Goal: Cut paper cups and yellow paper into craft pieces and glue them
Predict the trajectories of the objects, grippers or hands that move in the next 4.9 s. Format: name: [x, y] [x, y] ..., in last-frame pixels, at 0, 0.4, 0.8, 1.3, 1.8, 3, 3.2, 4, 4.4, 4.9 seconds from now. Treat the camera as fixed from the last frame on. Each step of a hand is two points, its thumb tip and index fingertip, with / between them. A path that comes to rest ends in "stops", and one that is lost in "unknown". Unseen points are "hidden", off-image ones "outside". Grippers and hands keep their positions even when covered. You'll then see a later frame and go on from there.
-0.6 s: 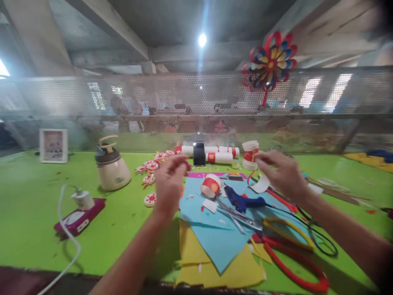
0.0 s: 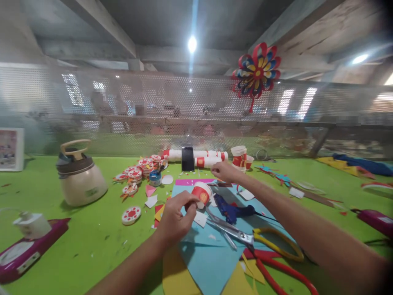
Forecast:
red and white paper cup: hidden hidden hidden hidden hidden hidden hidden hidden [196, 193] [181, 181]
short stack of paper cups: [209, 163] [209, 163] [209, 163] [209, 163] [209, 163] [209, 163] [205, 161] [210, 166] [218, 191] [220, 173]
left hand: [195, 204]/[203, 205] [186, 197]/[192, 195] [189, 200]/[193, 198] [194, 208]/[204, 208] [199, 212]/[207, 212] [183, 190]/[183, 186] [187, 194]/[185, 187] [190, 193]/[187, 182] [203, 198]/[194, 180] [185, 181]/[178, 173]
right hand: [209, 173]/[210, 170] [223, 182]/[224, 181] [241, 180]/[241, 181] [251, 182]/[251, 192] [244, 186]/[244, 190] [212, 162]/[213, 159] [210, 161]/[210, 156] [215, 170]/[211, 158] [212, 204]/[200, 173] [228, 184]/[223, 163]

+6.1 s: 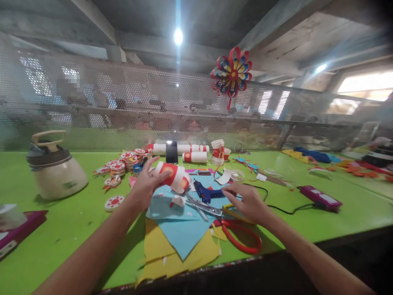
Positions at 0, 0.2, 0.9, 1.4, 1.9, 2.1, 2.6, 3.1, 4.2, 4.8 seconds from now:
red and white paper cup: [170, 175] [160, 166] [157, 171] [157, 170] [167, 177] [168, 174] [162, 175] [165, 177] [171, 179] [174, 182]
large scissors with red and yellow handles: [220, 214] [220, 214] [232, 214] [208, 210] [207, 206] [210, 204] [203, 214] [198, 217] [201, 223] [202, 221]
left hand: [170, 172]/[162, 160] [161, 160]/[158, 159] [150, 162]/[155, 163] [149, 167]/[148, 153] [160, 168]/[168, 167] [162, 173]/[169, 165] [159, 174]/[164, 164] [163, 176]/[168, 167] [158, 168]/[166, 165] [165, 172]/[174, 169]
right hand: [225, 193]/[223, 197] [241, 229]/[229, 217] [250, 230]/[227, 206] [208, 221]/[199, 213] [212, 208]/[203, 217] [217, 204]/[203, 210] [210, 225]/[194, 224] [200, 234]/[185, 220] [196, 236]/[184, 227] [197, 233]/[190, 224]

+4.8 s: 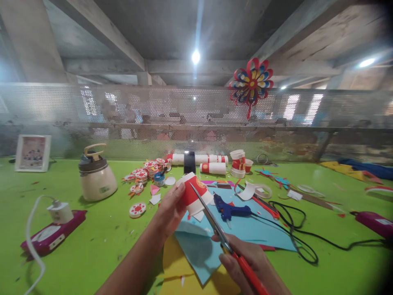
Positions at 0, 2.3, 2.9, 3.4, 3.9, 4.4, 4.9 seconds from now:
red and white paper cup: [194, 193] [194, 185] [196, 185] [202, 187] [201, 186] [206, 186] [205, 186]
large scissors with red and yellow handles: [224, 241] hidden [231, 230] [235, 226] [235, 226] [243, 229] [243, 234]
left hand: [186, 183]/[194, 180] [194, 190]/[186, 177] [196, 193]/[189, 178] [199, 203]/[193, 178] [202, 198]/[191, 177] [201, 194]/[197, 176] [202, 198]/[198, 176]

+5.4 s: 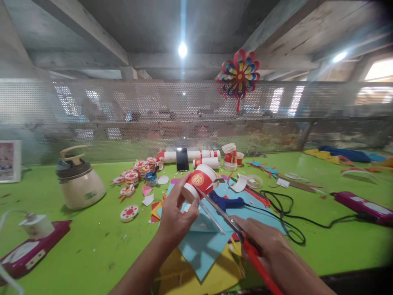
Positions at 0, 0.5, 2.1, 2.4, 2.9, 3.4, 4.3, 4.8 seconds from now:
red and white paper cup: [199, 182] [203, 183] [209, 188] [211, 188] [207, 186] [209, 188] [211, 190] [213, 190]
large scissors with red and yellow handles: [238, 229] [240, 236] hidden [240, 242] [239, 245] [242, 244] stops
left hand: [198, 197]/[191, 173] [195, 192]/[192, 173] [199, 191]/[198, 177] [201, 193]/[200, 179] [199, 192]/[200, 180] [199, 193]/[199, 181] [204, 198]/[202, 189] [208, 203]/[204, 187]
right hand: [233, 243]/[224, 224] [242, 248]/[224, 230] unknown

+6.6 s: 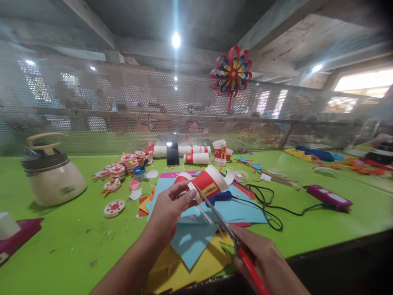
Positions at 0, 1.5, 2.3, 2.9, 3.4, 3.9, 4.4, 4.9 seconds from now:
left hand: [199, 190]/[197, 183] [200, 193]/[198, 183] [199, 193]/[196, 182] [201, 194]/[197, 183] [201, 196]/[195, 183] [201, 196]/[195, 183] [201, 195]/[194, 182] [203, 198]/[196, 180]
right hand: [240, 256]/[218, 233] [245, 263]/[224, 234] [244, 264]/[222, 233] [246, 267]/[222, 233] [242, 263]/[220, 232] [235, 260]/[223, 252] [233, 260]/[218, 241] [236, 258]/[222, 238]

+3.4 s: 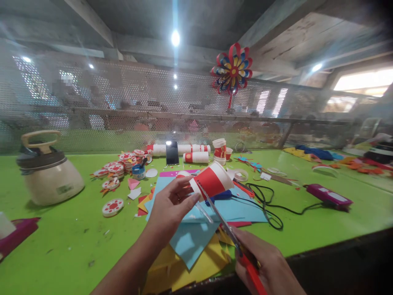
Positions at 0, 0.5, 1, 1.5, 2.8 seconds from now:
right hand: [242, 263]/[220, 232] [236, 260]/[223, 252] [233, 260]/[218, 241] [236, 258]/[222, 237] [232, 248]/[221, 243]

